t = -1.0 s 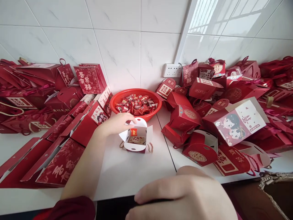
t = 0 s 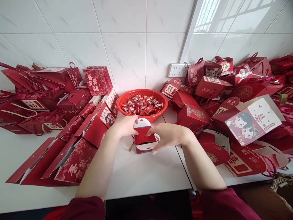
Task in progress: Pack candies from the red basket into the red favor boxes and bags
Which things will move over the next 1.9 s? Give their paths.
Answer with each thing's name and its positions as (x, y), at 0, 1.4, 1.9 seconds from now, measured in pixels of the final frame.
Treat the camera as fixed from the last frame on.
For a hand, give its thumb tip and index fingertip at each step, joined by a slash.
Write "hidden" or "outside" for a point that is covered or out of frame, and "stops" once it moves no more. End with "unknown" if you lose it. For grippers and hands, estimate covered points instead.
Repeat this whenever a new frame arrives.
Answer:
left hand: (137, 133)/(137, 124) (149, 145)/(146, 125) (145, 148)/(142, 129)
right hand: (153, 153)/(151, 140) (146, 129)/(147, 126) (147, 124)/(150, 126)

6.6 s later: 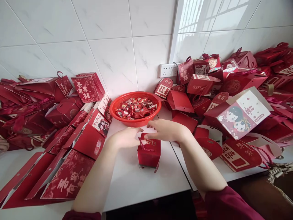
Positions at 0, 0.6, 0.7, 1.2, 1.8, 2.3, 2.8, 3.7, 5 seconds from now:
red favor box with red cord handles: (149, 150) (144, 137) (141, 143) (140, 146) (142, 148) (140, 143) (141, 144) (144, 141) (142, 138)
left hand: (145, 143)/(145, 133) (144, 142)/(142, 127) (144, 134)/(139, 127) (136, 129)/(136, 131) (142, 134)/(142, 132) (139, 150)/(144, 129) unknown
right hand: (145, 137)/(149, 130) (149, 127)/(150, 125) (151, 127)/(152, 128) (148, 153)/(135, 141) (145, 153)/(132, 136) (144, 133)/(138, 132) (145, 130)/(149, 131) (154, 134)/(151, 135) (148, 134)/(147, 127)

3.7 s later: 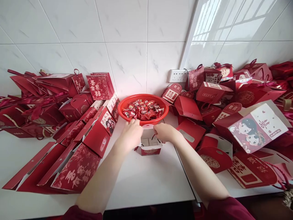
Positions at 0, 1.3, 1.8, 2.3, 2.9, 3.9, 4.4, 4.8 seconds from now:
red favor box with red cord handles: (150, 142) (148, 139) (150, 141) (143, 141) (145, 138) (146, 139) stops
left hand: (139, 137)/(139, 136) (146, 149)/(145, 132) (135, 135)/(139, 130) unknown
right hand: (160, 136)/(156, 137) (154, 136)/(153, 128) (166, 126)/(157, 125) (160, 146)/(158, 143) (176, 128)/(178, 133) (149, 150)/(150, 128) (160, 117)/(160, 117) (144, 115)/(144, 112)

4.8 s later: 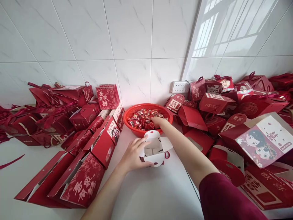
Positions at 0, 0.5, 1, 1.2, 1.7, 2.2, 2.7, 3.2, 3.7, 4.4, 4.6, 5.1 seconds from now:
red candy packet with dark print: hidden (154, 117) (176, 122) (174, 114) (167, 114) (148, 149) stops
left hand: (154, 166)/(151, 142) (153, 159)/(150, 143) (153, 157)/(152, 145) (153, 158)/(150, 151) (153, 158)/(148, 153) (150, 159)/(145, 154) (149, 159)/(144, 156) (149, 159)/(143, 155) (149, 159)/(143, 154) (150, 159)/(143, 155) (149, 159)/(143, 155) (145, 138)/(143, 136)
right hand: (150, 124)/(150, 121) (151, 121)/(150, 117) (179, 131)/(167, 111) (177, 118)/(168, 107) (165, 118)/(159, 116) (161, 130)/(157, 130) (155, 128)/(155, 126) (148, 131)/(149, 130) (148, 127)/(146, 125) (143, 133)/(143, 133) (145, 132)/(143, 131) (148, 130)/(149, 121)

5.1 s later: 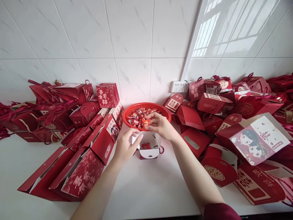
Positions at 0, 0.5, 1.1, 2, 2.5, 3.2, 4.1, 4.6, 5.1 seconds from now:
orange-red wrapped candy: (145, 123) (147, 122) (149, 130) (146, 142) stops
red and white candy packet: hidden hidden hidden hidden hidden hidden hidden (153, 118) (158, 103)
left hand: (143, 136)/(141, 134) (146, 119)/(146, 122) (137, 117)/(137, 118) unknown
right hand: (146, 128)/(147, 120) (152, 120)/(151, 122) (157, 128)/(156, 129) (165, 130)/(165, 132) (163, 130)/(162, 131) (163, 128)/(163, 128) (165, 127)/(165, 129) (159, 120)/(158, 122) (167, 113)/(164, 105)

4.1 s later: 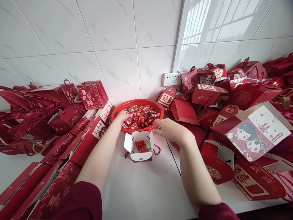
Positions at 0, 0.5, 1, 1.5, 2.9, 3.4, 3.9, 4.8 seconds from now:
red and white candy packet: hidden (138, 121) (146, 102) hidden hidden hidden hidden hidden
left hand: (133, 113)/(131, 115) (136, 119)/(135, 117) (131, 125)/(131, 126) (133, 136)/(137, 132) (132, 133)/(125, 136) stops
right hand: (154, 129)/(156, 130) (144, 123)/(145, 125) (156, 112)/(153, 103) (162, 115)/(161, 116) (161, 118)/(161, 119) (156, 109)/(154, 109) (141, 108)/(144, 114) (143, 115)/(145, 115)

